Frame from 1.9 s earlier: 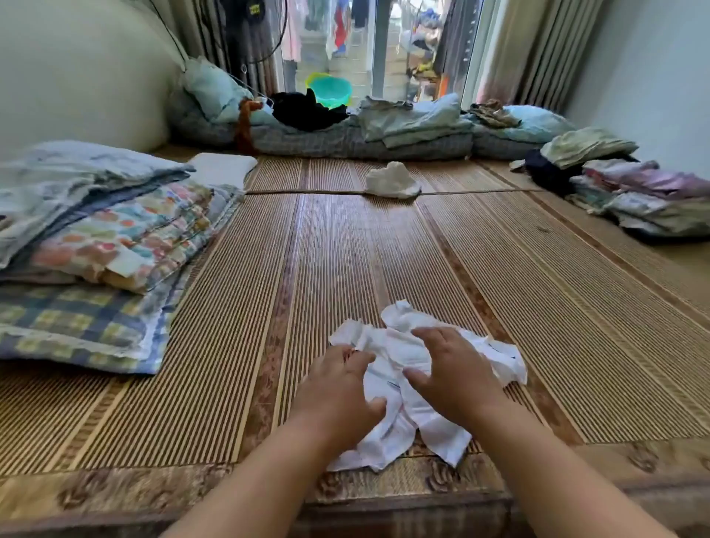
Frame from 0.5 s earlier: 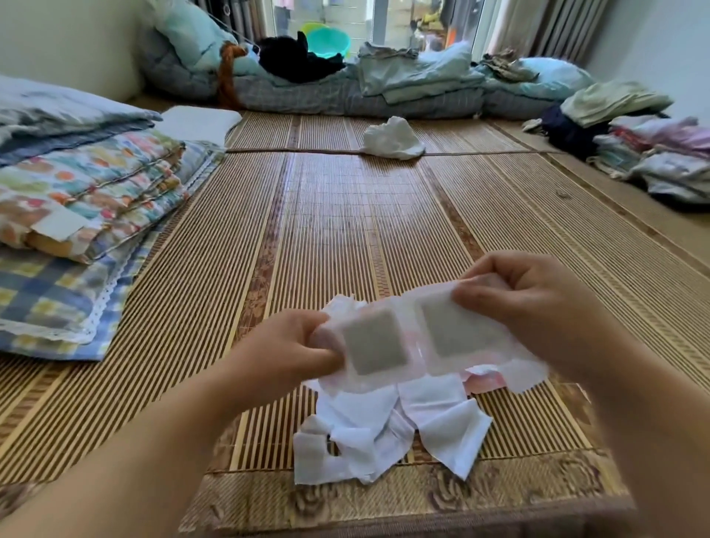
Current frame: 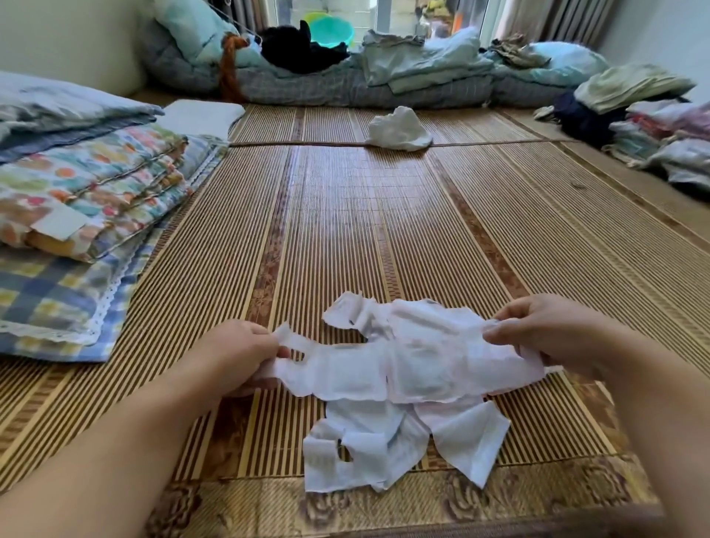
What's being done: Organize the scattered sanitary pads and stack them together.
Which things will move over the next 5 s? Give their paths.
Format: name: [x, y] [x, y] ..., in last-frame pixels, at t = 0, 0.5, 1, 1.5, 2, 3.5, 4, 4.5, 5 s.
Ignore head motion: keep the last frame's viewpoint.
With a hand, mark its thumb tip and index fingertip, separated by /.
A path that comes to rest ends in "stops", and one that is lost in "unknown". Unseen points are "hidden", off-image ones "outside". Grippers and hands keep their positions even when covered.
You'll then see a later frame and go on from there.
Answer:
pink and white pad: [390, 371] [386, 369] [387, 370] [392, 370] [386, 366] [379, 346] [397, 320] [587, 334] [590, 337]
pink and white pad: [460, 427] [460, 427] [460, 427] [460, 427] [460, 427] [460, 427] [460, 427] [460, 427] [443, 381]
left hand: [289, 350]/[279, 367] [324, 322]/[319, 346] [389, 338]/[370, 368] [328, 355]/[302, 343] [330, 347]/[325, 340] [368, 326]/[365, 274] [379, 307]/[386, 281] [407, 367]/[412, 331] [413, 381]/[414, 351]
right hand: [478, 339]/[486, 342] [422, 318]/[435, 331] [402, 333]/[393, 342] [450, 357]/[469, 359] [455, 346]/[466, 353] [369, 321]/[362, 318] [393, 320]/[390, 312] [600, 341]/[617, 328] [422, 371]/[458, 363]

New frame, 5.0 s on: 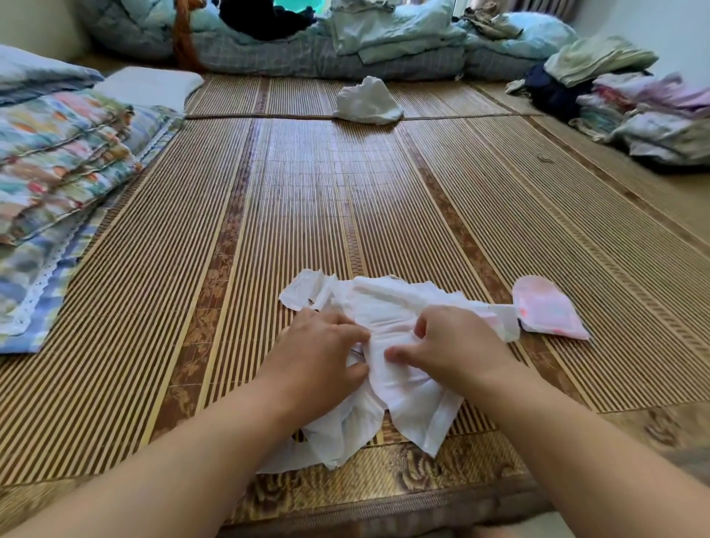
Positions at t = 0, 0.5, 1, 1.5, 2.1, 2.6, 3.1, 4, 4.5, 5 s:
pink and white pad: [399, 355] [396, 348] [360, 383] [349, 340] [329, 348] [346, 343] [349, 341] [321, 316] [549, 295] [536, 306]
left hand: [372, 357]/[374, 327] [387, 354]/[393, 252] [330, 369]/[323, 366] [252, 361]/[246, 369] [328, 312]/[330, 330] [290, 320]/[278, 313] [290, 343]/[281, 355] [315, 297]/[324, 285] [346, 332]/[343, 277] [353, 333]/[355, 288]
right hand: [382, 346]/[418, 337] [386, 321]/[376, 334] [411, 369]/[391, 328] [462, 305]/[456, 310] [349, 304]/[360, 323] [421, 289]/[426, 294] [416, 324]/[422, 331] [325, 325]/[332, 308] [570, 292]/[569, 294] [530, 267]/[535, 251]

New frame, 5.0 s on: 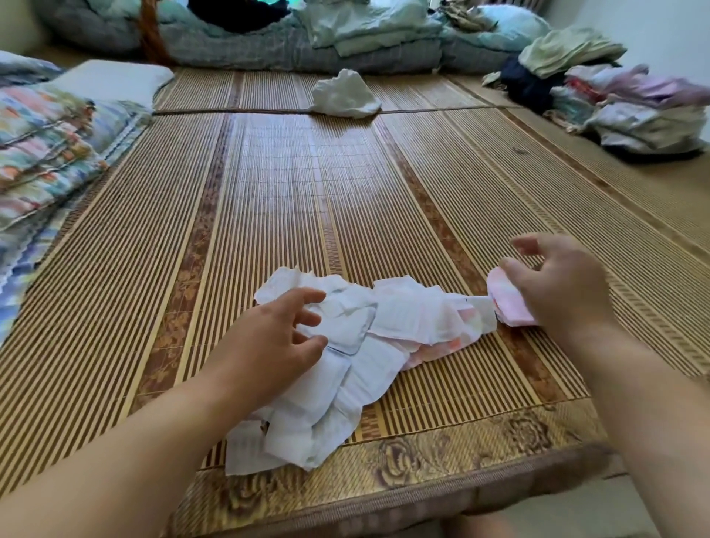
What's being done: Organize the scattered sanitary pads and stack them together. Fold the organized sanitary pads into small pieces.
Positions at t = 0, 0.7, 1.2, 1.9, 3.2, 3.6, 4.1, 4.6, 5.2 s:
blue patterned pad with white back: [331, 353] [325, 354] [297, 345] [348, 348] [279, 371] [285, 370] [292, 369] [274, 331] [277, 342]
left hand: [329, 331]/[330, 285] [307, 339]/[294, 345] [288, 304]/[295, 314] [204, 358]/[199, 358] [190, 363]/[183, 362] [258, 347]/[256, 359] [242, 372]/[219, 356] [250, 323]/[254, 296] [288, 308]/[294, 298]
right hand: [504, 257]/[509, 242] [336, 323]/[343, 277] [303, 362]/[309, 338] [428, 336]/[406, 332] [325, 352]/[332, 346] [307, 364]/[274, 310] [352, 363]/[371, 347] [336, 294]/[337, 308] [271, 337]/[286, 307]

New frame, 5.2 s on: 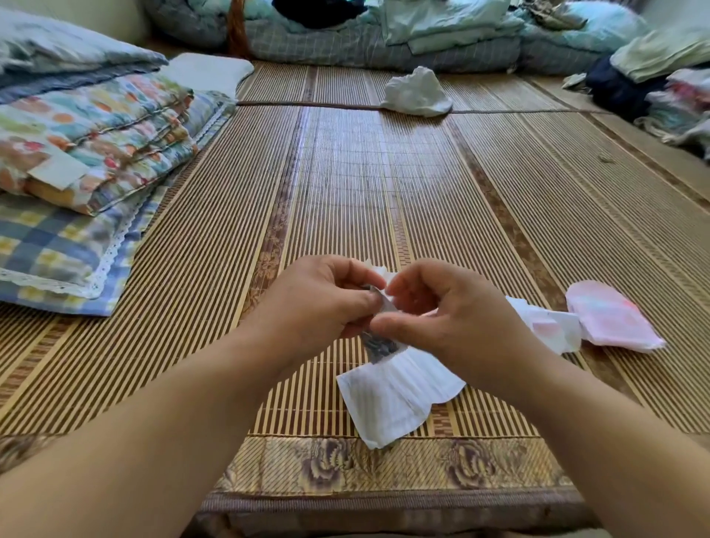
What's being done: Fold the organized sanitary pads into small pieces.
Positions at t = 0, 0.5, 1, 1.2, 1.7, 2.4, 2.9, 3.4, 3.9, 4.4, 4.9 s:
blue patterned pad with white back: [380, 327] [601, 263] [624, 312] [631, 315] [639, 320] stops
pink and white pad: [439, 306] [439, 306] [439, 306] [439, 306] [440, 307] [445, 339] [400, 329] [364, 346] [362, 349] [363, 350] [367, 326]
left hand: [380, 297]/[388, 288] [415, 338]/[417, 309] [413, 344]/[412, 321] [410, 341]/[411, 320] [402, 336]/[402, 316] [424, 385]/[428, 355] [271, 328]/[278, 328] [240, 309]/[226, 334] [341, 310]/[334, 326] [304, 334]/[285, 323] [316, 307]/[314, 315]
right hand: [370, 322]/[382, 295] [603, 258]/[625, 240] [631, 298]/[642, 287] [649, 303]/[662, 297] [450, 318]/[474, 282] [450, 329]/[456, 304] [462, 311]/[476, 313] [474, 315]/[470, 300] [381, 312]/[380, 294] [432, 314]/[443, 315] [435, 298]/[440, 307]

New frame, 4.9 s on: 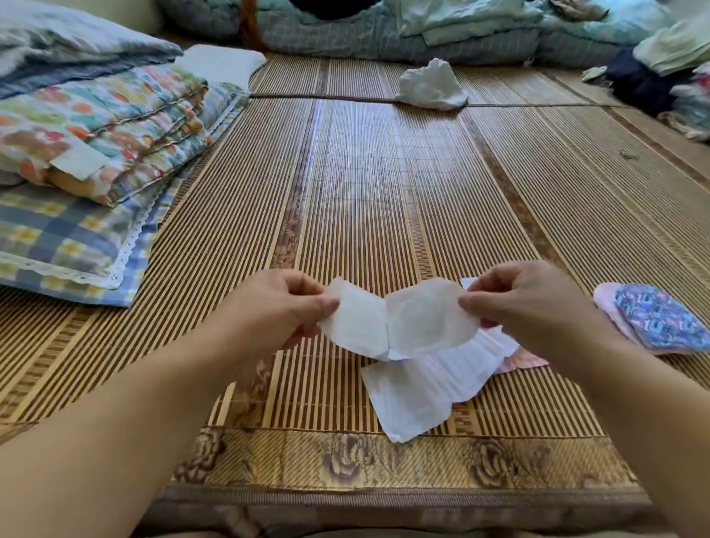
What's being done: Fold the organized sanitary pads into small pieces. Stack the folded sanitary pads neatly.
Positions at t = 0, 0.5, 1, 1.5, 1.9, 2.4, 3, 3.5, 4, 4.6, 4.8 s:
pink and white pad: [388, 322] [399, 307] [430, 290] [662, 307] [651, 310] stops
pink and white pad: [435, 375] [435, 375] [435, 375] [435, 375] [435, 375] [428, 353] [391, 316] [361, 313] [356, 314] [345, 314] [348, 314]
left hand: [336, 301]/[333, 310] [395, 279]/[402, 289] [413, 262]/[421, 261] [431, 346]/[439, 330] [447, 379]/[406, 301] [386, 345]/[378, 346] [287, 224]/[289, 220] [246, 271]/[260, 269] [248, 283]/[255, 291] [316, 280]/[316, 283] [335, 279]/[336, 291]
right hand: [456, 295]/[462, 303] [390, 280]/[386, 268] [416, 294]/[420, 297] [679, 301]/[680, 297] [673, 286]/[693, 265] [451, 326]/[455, 275] [414, 337]/[414, 339] [469, 300]/[456, 296] [422, 293]/[441, 300] [356, 299]/[353, 292] [374, 296]/[363, 289]

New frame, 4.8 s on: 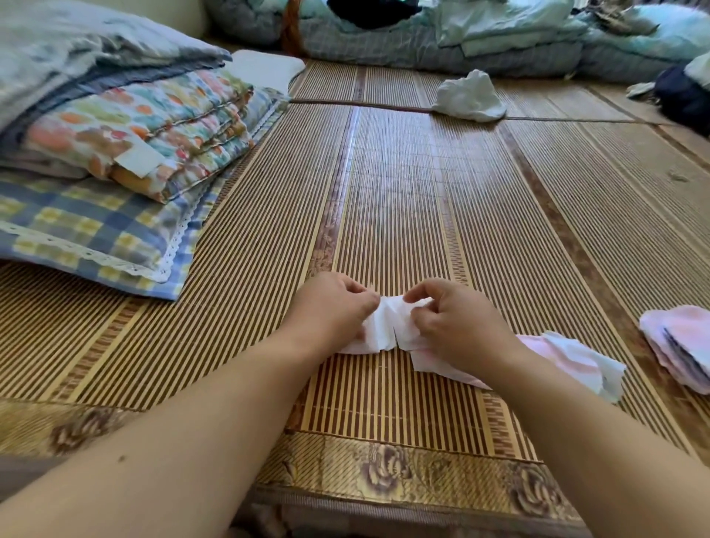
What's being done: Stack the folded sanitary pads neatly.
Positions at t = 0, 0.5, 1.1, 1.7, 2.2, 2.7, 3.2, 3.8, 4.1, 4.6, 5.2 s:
pink and white pad: [390, 324] [391, 323] [403, 292] [431, 287] [689, 251] outside outside outside outside outside hidden
pink pad with orange spots: [532, 361] [532, 361] [532, 361] [532, 361] [532, 361] [532, 361] [616, 380] [615, 373] hidden outside [708, 334]
left hand: [376, 287]/[376, 300] [332, 304]/[309, 307] [361, 276]/[361, 279] [417, 262]/[430, 283] [485, 314]/[491, 312] [493, 342]/[501, 341] [480, 391]/[458, 317] [483, 357]/[477, 330] [518, 361]/[512, 364] [452, 382]/[460, 381] [441, 360]/[443, 349]
right hand: [413, 307]/[401, 299] [447, 290]/[466, 309] [460, 264]/[462, 269] [418, 285]/[415, 281] [669, 254]/[666, 249] outside [526, 402]/[510, 359] [559, 335]/[560, 352] [610, 324]/[586, 319] [632, 274]/[591, 265] [617, 278]/[582, 274]

